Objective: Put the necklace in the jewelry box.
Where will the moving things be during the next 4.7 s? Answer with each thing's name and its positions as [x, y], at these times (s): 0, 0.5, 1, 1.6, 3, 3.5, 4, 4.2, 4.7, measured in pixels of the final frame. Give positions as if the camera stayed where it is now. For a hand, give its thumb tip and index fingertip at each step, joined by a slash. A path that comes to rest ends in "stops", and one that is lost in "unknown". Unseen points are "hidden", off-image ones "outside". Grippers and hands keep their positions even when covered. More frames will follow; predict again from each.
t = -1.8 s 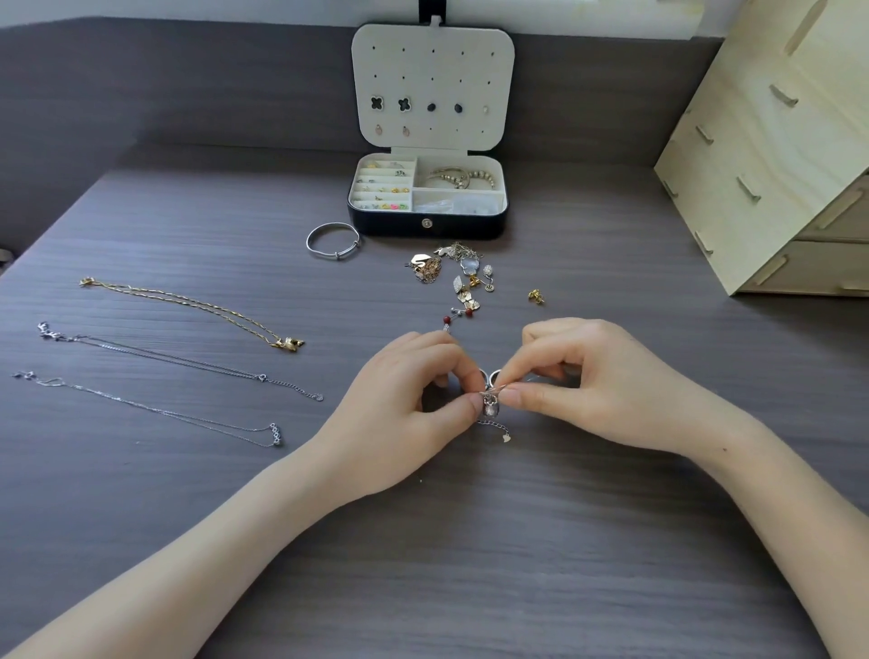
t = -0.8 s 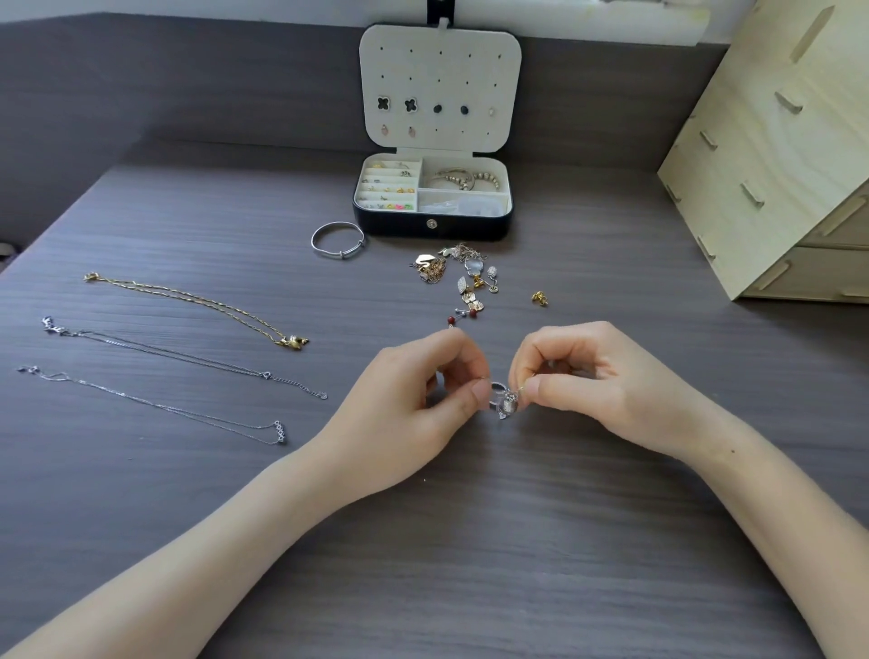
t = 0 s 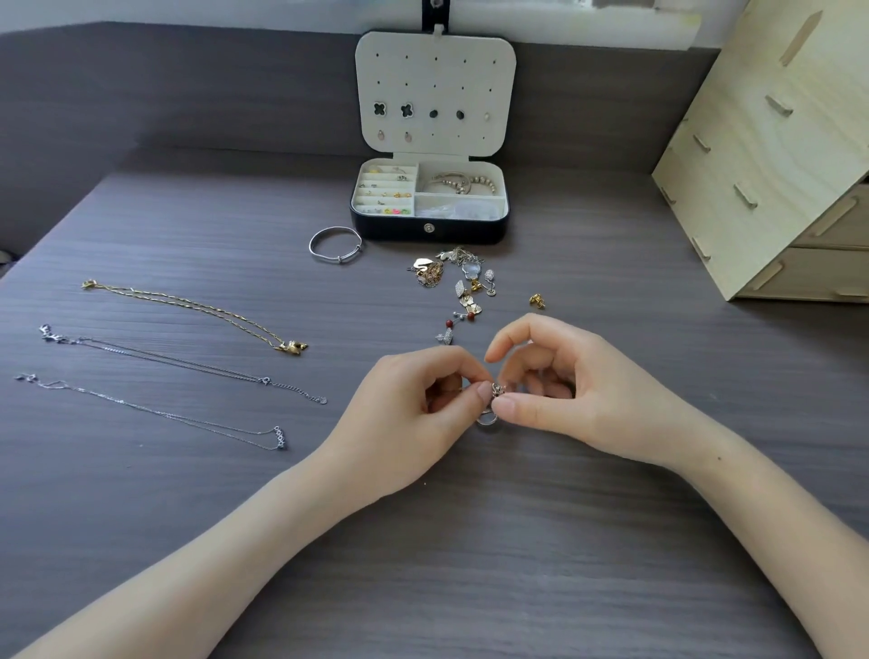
silver necklace with ball pendant: [496, 391] [517, 395] [515, 390] [517, 393] [485, 419] [486, 420] [507, 409] [499, 417] [510, 413]
stacked silver rings: [486, 414] [483, 420] [486, 422] [485, 422] [480, 427] [482, 433] [484, 427] [485, 424] [494, 424]
left hand: [490, 385]/[489, 403] [484, 386]/[489, 397] [478, 379]/[502, 392] [476, 366]/[478, 379] [467, 328]/[481, 401] [480, 343]/[503, 414] [527, 397]/[511, 427] [536, 439]/[519, 424] [539, 484]/[531, 416]
right hand: [488, 398]/[484, 360] [522, 379]/[483, 358] [523, 382]/[484, 352] [518, 384]/[483, 350] [479, 429]/[494, 429] [496, 387]/[498, 420] [505, 382]/[517, 419] [505, 379]/[512, 417] [509, 374]/[521, 413]

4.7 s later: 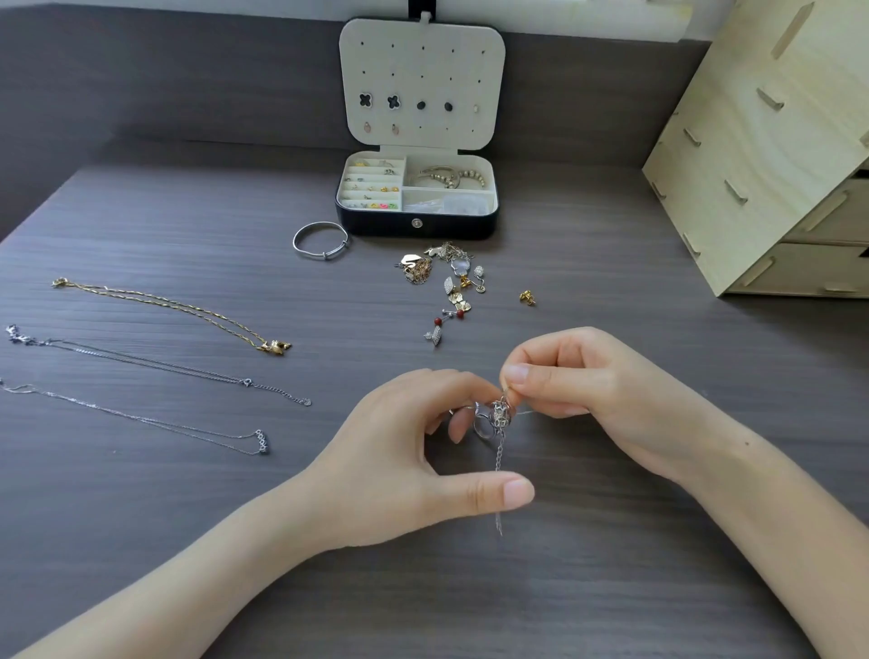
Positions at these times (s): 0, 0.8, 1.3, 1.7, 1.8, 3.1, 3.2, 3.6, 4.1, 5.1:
silver necklace with ball pendant: [500, 414] [493, 424] [515, 427] [537, 404] [547, 390] [494, 112] [472, 101] [241, 259] [218, 288] [205, 284]
stacked silver rings: [483, 425] [468, 427] [463, 424] [466, 413] [472, 395] [437, 404] [437, 404] [437, 404] [452, 398] [477, 389]
left hand: [529, 489]/[521, 417] [495, 437]/[494, 434] [446, 407]/[463, 396] [412, 311]/[458, 379] [399, 301]/[444, 366] [395, 238]/[410, 281] [325, 219]/[339, 257] [169, 221]/[170, 238] [152, 251]/[152, 251] [400, 313]/[402, 317]
right hand: [499, 375]/[510, 415] [492, 400]/[534, 440] [493, 397]/[561, 433] [529, 373]/[582, 388] [542, 372]/[592, 375] outside outside [291, 264]/[305, 251] [287, 276]/[268, 271] [453, 397]/[473, 393]

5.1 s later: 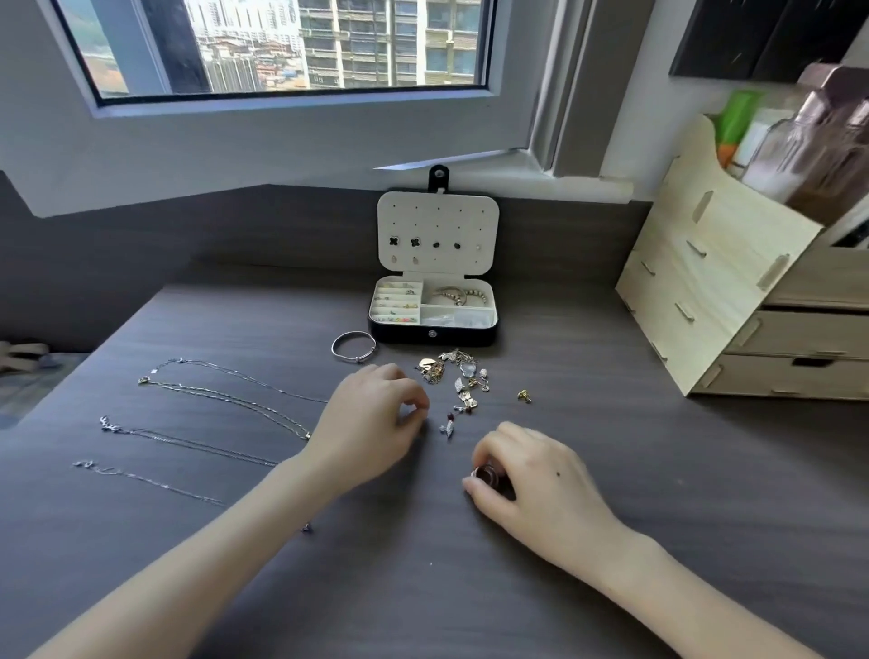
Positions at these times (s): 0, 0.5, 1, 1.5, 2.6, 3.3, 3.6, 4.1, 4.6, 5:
stacked silver rings: [485, 474] [551, 388] stops
gold swan necklace tangled with silver chain: [430, 368] [428, 369] [458, 448] [507, 575] [485, 499] [498, 500] [498, 497] [489, 489] [494, 496] [493, 498]
left hand: [420, 408]/[421, 412] [440, 364]/[440, 354] [427, 460]/[428, 464] [522, 523]/[513, 519] [454, 513]/[466, 515] [432, 501]/[486, 503] [436, 497]/[468, 504] [475, 488]/[461, 495] [447, 486]/[455, 490] [465, 479]/[456, 489]
right hand: [465, 481]/[481, 479] [523, 384]/[543, 371] [525, 398]/[531, 389] [515, 451]/[518, 464] [497, 515]/[518, 509] [520, 463]/[536, 483] [535, 462]/[547, 480] [490, 500]/[506, 497] [481, 461]/[489, 445] [472, 478]/[495, 471]

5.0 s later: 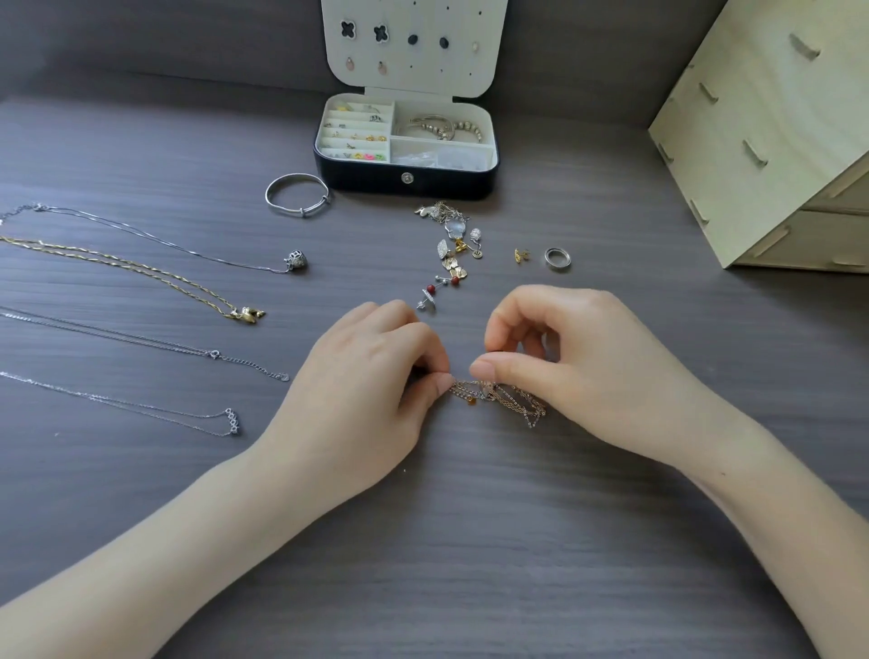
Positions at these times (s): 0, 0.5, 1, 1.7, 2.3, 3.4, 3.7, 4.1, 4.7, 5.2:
gold swan necklace tangled with silver chain: [486, 393] [490, 406] [506, 407] [508, 371] [510, 356] [502, 358] [490, 361] [495, 380] stops
left hand: [450, 370]/[437, 381] [437, 349]/[434, 360] [408, 320]/[408, 321] [349, 308]/[369, 298] [386, 313]/[402, 310] [560, 491]/[536, 499] [551, 529]/[566, 534] [477, 368]/[468, 370] [492, 423]/[478, 352] [468, 422]/[469, 394]
right hand: [460, 369]/[492, 361] [494, 531]/[493, 481] [522, 385]/[526, 374] [532, 342]/[541, 347] [519, 328]/[537, 320] [513, 351]/[534, 343] [481, 414]/[498, 410] [510, 432]/[524, 412] [521, 390]/[537, 374] [497, 337]/[506, 336]

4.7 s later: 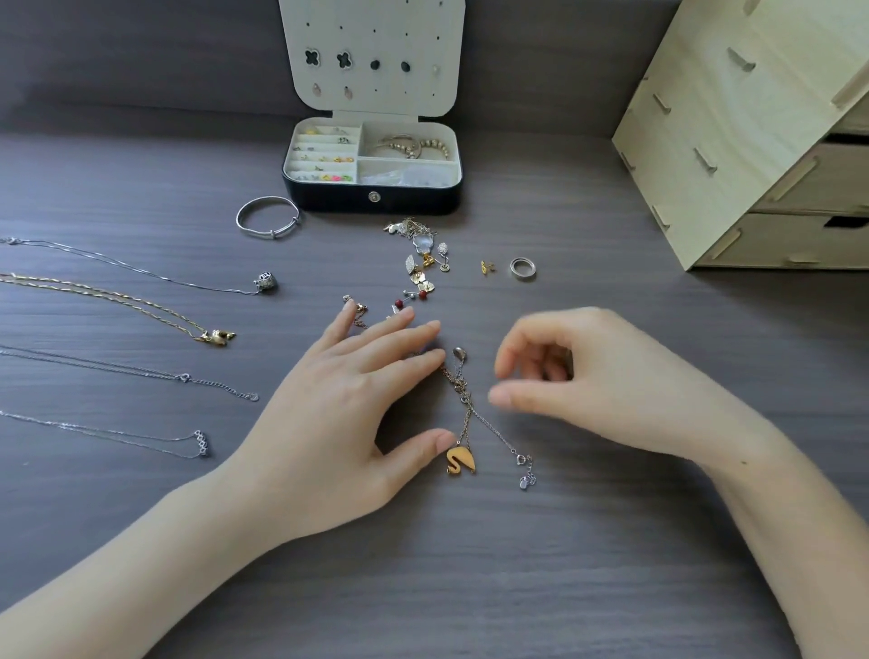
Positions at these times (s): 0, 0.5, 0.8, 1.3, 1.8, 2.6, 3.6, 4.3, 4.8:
gold swan necklace tangled with silver chain: [462, 389] [463, 385] [462, 382] [461, 383] [460, 372] [453, 375] [461, 380] [465, 372] [469, 364]
left hand: [457, 432]/[446, 363] [435, 432]/[438, 404] [434, 433]/[440, 412] [447, 436]/[442, 408] [445, 434]/[460, 393] [444, 433]/[474, 404] [438, 407]/[443, 389] [448, 395]/[456, 379] [435, 374]/[428, 386]
right hand: [484, 398]/[500, 382] [464, 347]/[471, 346] [471, 340]/[474, 339] [464, 373]/[470, 373] [469, 359]/[475, 366] [466, 342]/[469, 351] [442, 345]/[484, 353] [450, 343]/[481, 342] [475, 336]/[477, 340]

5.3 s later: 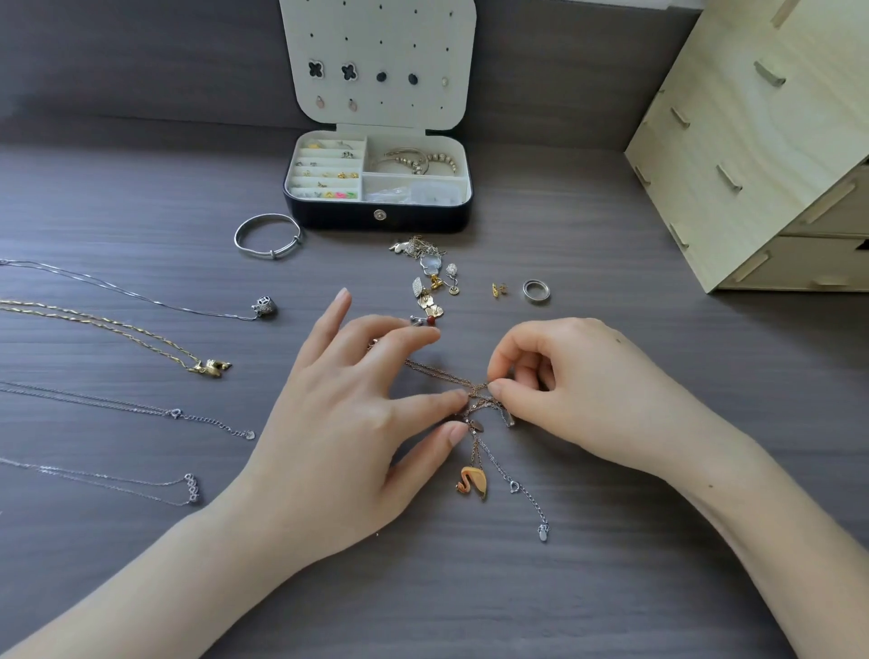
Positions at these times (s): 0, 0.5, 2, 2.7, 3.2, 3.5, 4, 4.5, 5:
gold swan necklace tangled with silver chain: [478, 399] [478, 381] [484, 395] [489, 379] stops
left hand: [455, 414]/[464, 403] [440, 406]/[442, 403] [477, 407]/[474, 386] [471, 413]/[482, 396] [475, 409]/[485, 389] [472, 407]/[480, 389] [475, 406]/[485, 390] [497, 361]/[469, 384] [498, 346]/[485, 357]
right hand: [488, 381]/[493, 390] [512, 345]/[512, 365] [474, 362]/[477, 360] [485, 323]/[484, 342] [513, 314]/[491, 295] [487, 327]/[481, 309] [494, 328]/[497, 340] [487, 319]/[490, 336] [500, 317]/[503, 334]

